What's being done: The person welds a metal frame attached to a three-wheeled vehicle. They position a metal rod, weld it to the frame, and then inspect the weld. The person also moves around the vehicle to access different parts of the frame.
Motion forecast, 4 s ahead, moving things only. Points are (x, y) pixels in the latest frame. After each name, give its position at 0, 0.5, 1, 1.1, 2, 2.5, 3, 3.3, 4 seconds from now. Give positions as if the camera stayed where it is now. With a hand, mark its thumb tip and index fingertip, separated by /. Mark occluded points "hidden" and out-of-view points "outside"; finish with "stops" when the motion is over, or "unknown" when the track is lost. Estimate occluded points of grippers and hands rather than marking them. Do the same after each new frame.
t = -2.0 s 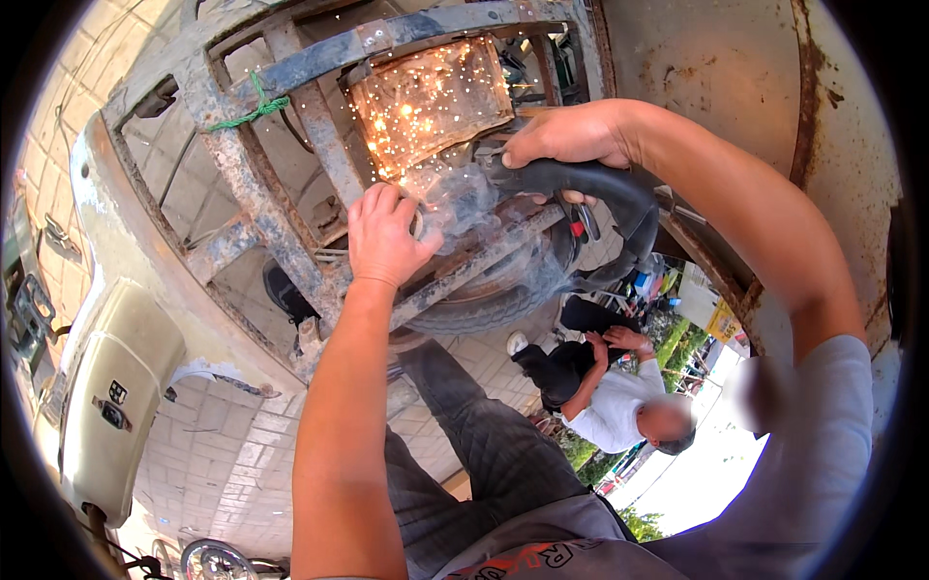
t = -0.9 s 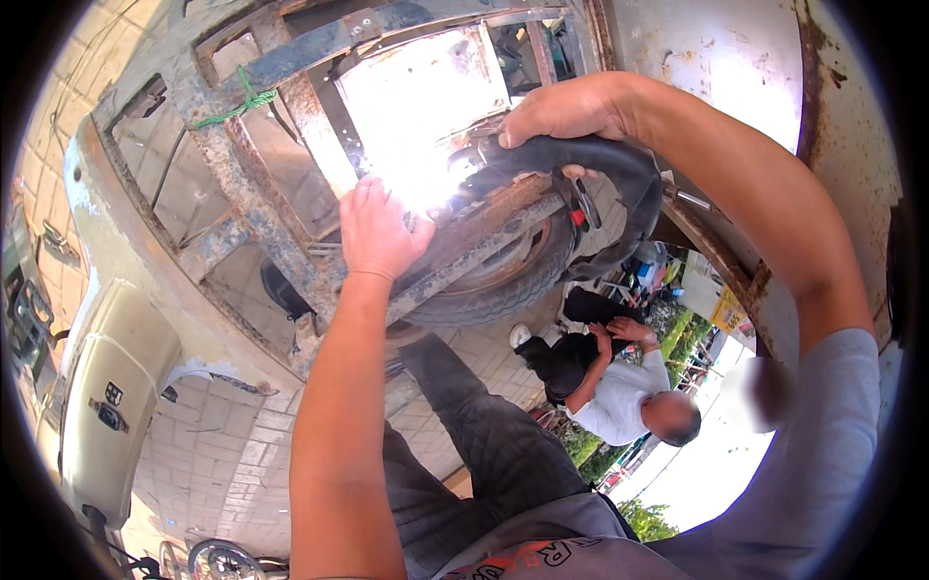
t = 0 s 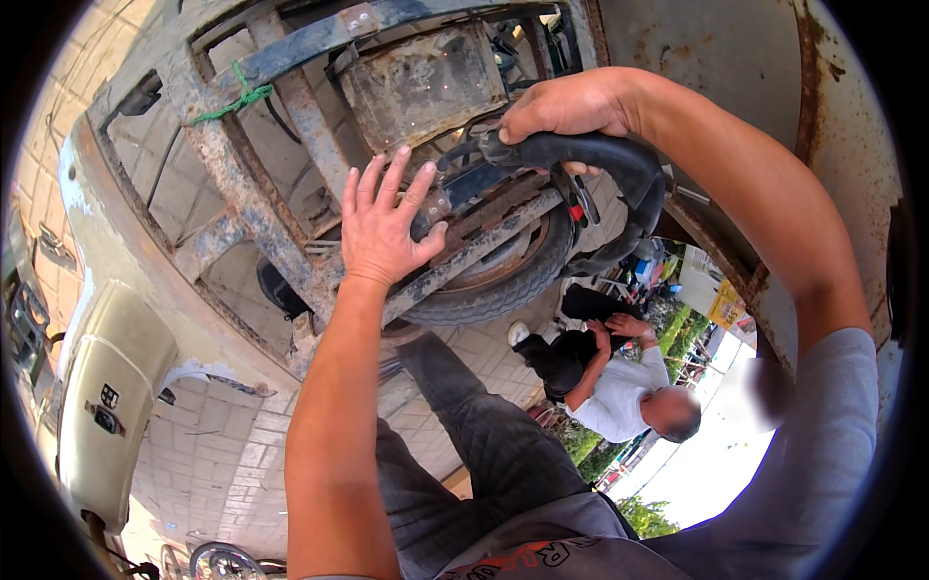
black welding torch with cable: (559, 149) (560, 148) (567, 148) (567, 149) (560, 150) (589, 180) (588, 302) (563, 381) (595, 415)
left hand: (432, 227)/(431, 164) (435, 229)/(433, 165) (431, 225)/(408, 154) (431, 225)/(413, 156) (422, 226)/(423, 165) (432, 222)/(401, 151) (399, 366)/(393, 363) (513, 444)/(494, 404) (490, 486)/(474, 483)
right hand: (506, 139)/(520, 158) (504, 139)/(524, 157) (518, 134)/(526, 158) (514, 136)/(525, 157) (506, 139)/(524, 156) (558, 152)/(554, 170) (589, 299)/(574, 301) (561, 375)/(546, 364) (582, 431)/(600, 400)

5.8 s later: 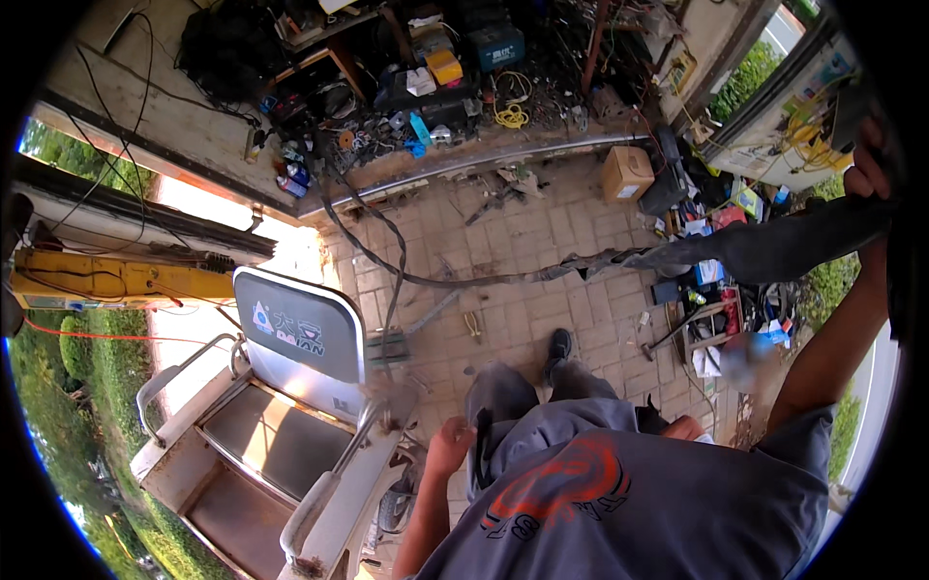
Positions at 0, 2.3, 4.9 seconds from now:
black welding torch with cable: (864, 215) (371, 235) (382, 242)
left hand: (474, 431)/(465, 422) (397, 194)/(387, 234) (423, 226)/(408, 250)

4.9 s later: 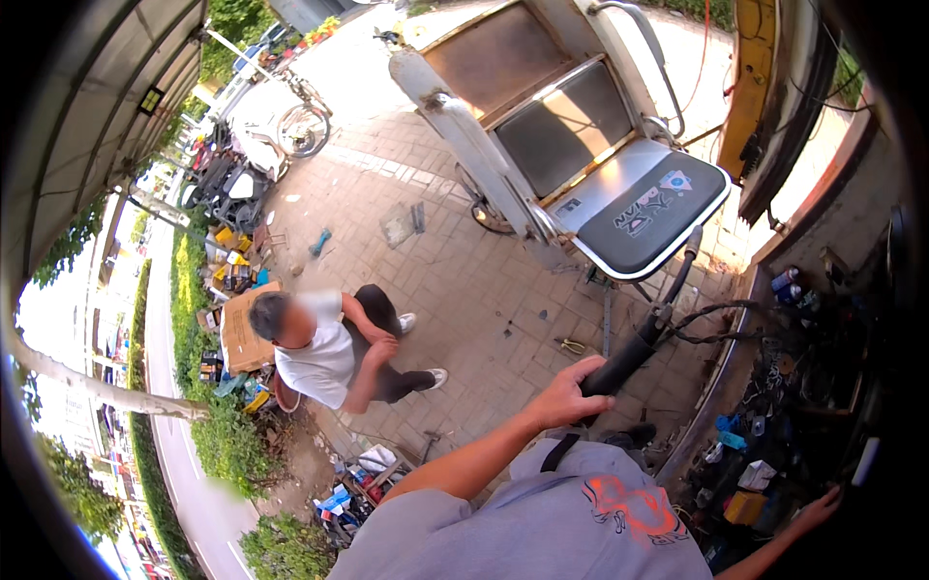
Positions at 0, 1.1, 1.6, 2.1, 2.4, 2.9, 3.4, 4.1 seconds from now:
black welding torch with cable: (624, 362) (516, 333) (530, 337) (559, 333) (567, 335) (609, 334) (728, 342) (710, 372)
dark sunglasses: hidden (643, 475) (657, 551) hidden hidden hidden hidden hidden
left hand: (603, 405)/(604, 377) (518, 378)/(521, 361) (529, 381)/(533, 361) (554, 375)/(557, 359) (562, 381)/(565, 364) (608, 371)/(607, 357) (718, 366)/(711, 357) (707, 326)/(699, 334)

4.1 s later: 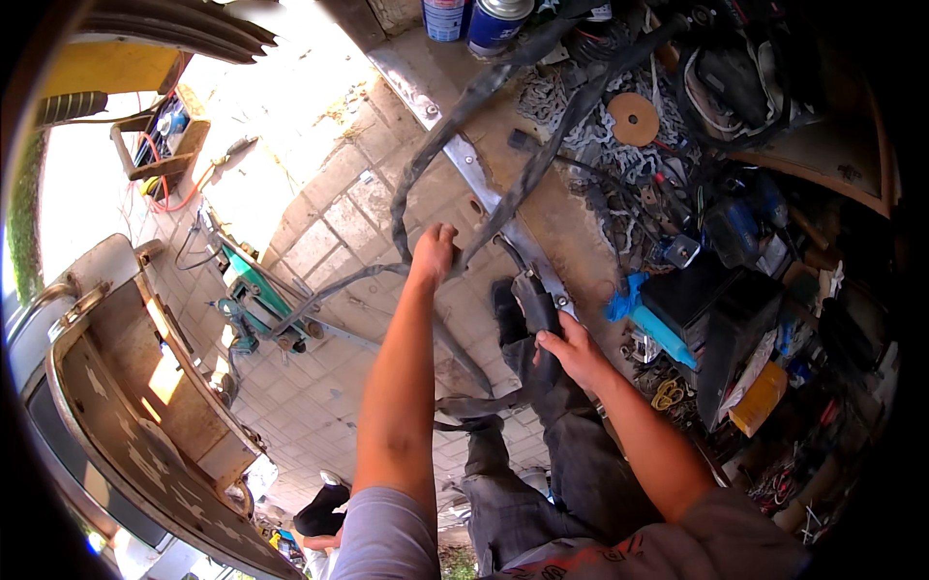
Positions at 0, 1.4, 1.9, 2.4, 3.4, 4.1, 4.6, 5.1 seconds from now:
black welding torch with cable: (537, 312) hidden hidden hidden hidden hidden hidden (75, 61)
right hand: (538, 335)/(536, 322) outside/(209, 542) unknown

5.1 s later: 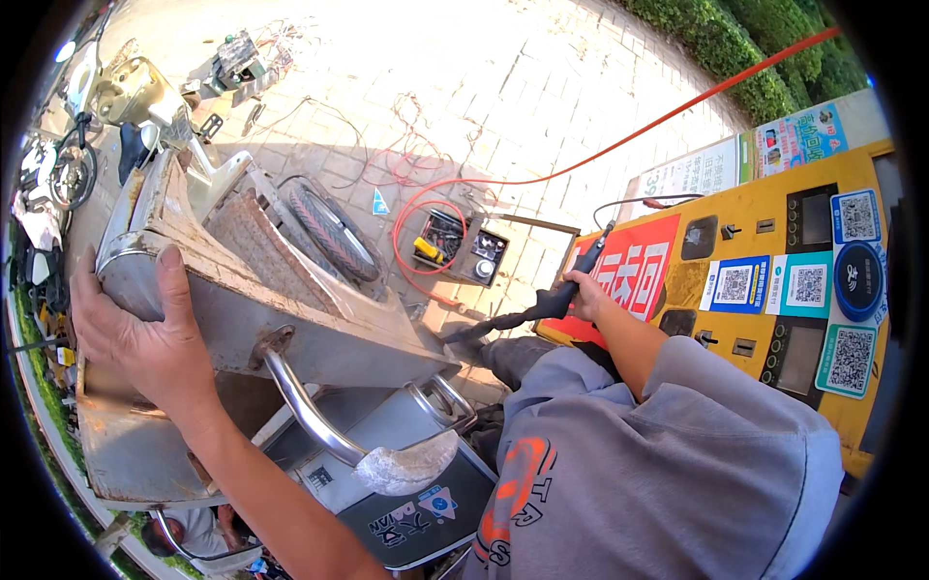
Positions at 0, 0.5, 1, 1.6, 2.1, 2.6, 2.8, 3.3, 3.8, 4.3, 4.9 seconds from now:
black welding torch with cable: (578, 271) (591, 276) (537, 223) (479, 136) (420, 130) (395, 115) (396, 135) (366, 86) (333, 12) outside (238, 48)
rusty silver tricycle cargo bed with seat: (254, 377) (254, 377) (254, 377) (254, 377) (254, 377) (254, 377) (254, 377) (254, 377) (254, 377) (254, 377) (269, 406)
left hand: (173, 248)/(88, 245) (137, 262)/(87, 265) (138, 262)/(87, 271) (162, 274)/(98, 280) (147, 304)/(93, 317) (151, 318)/(95, 342) (166, 331)/(103, 360) (404, 153)/(364, 165) (436, 90)/(420, 96) (311, 33)/(280, 67) (131, 334)/(160, 370)
right hand: (566, 273)/(560, 279) (578, 280)/(572, 288) (518, 240)/(513, 244) (460, 160)/(461, 156) (396, 154)/(400, 155) (376, 134)/(383, 141) (382, 154)/(387, 156) (377, 105)/(382, 114) (326, 3)/(333, 14) outside (246, 53)/(252, 53)

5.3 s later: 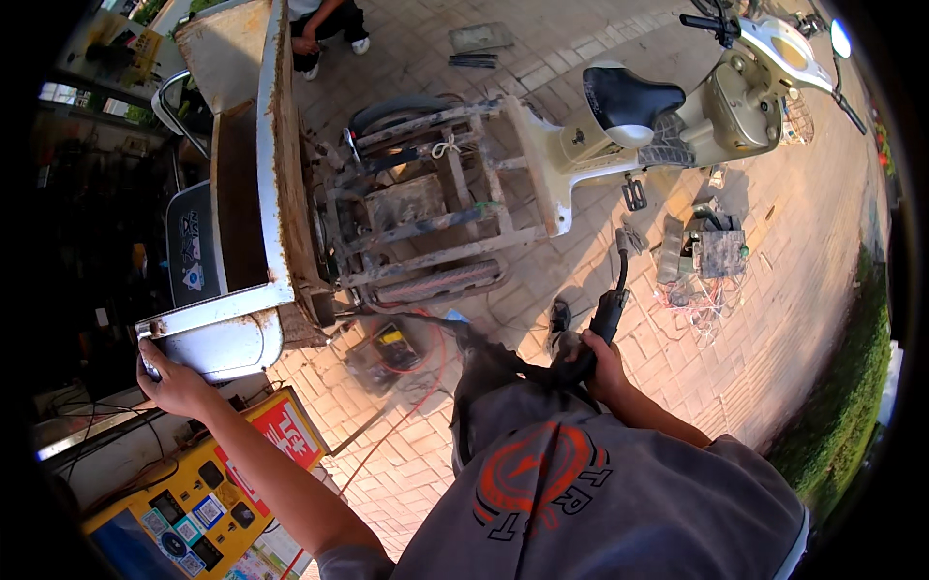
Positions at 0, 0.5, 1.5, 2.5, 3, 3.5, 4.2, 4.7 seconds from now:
black welding torch with cable: (602, 326) (583, 312) (536, 257) (609, 129) (424, 125) (411, 141) (500, 141) (449, 170)
rusty silver tricycle cargo bed with seat: (239, 210) (247, 186) (335, 226) stops
left hand: (140, 338)/(144, 351) (122, 295)/(124, 316) (509, 350)/(493, 303) (479, 351)/(473, 333) (522, 282)/(515, 266) (519, 277)/(513, 268) (494, 321)/(492, 312) (540, 274)/(531, 268)
right hand: (588, 332)/(579, 343) (574, 322)/(563, 338) (549, 223)/(525, 242) (600, 121)/(591, 127) (424, 146)/(439, 138) (412, 157)/(418, 149) (476, 113)/(487, 118) (456, 179)/(463, 166)

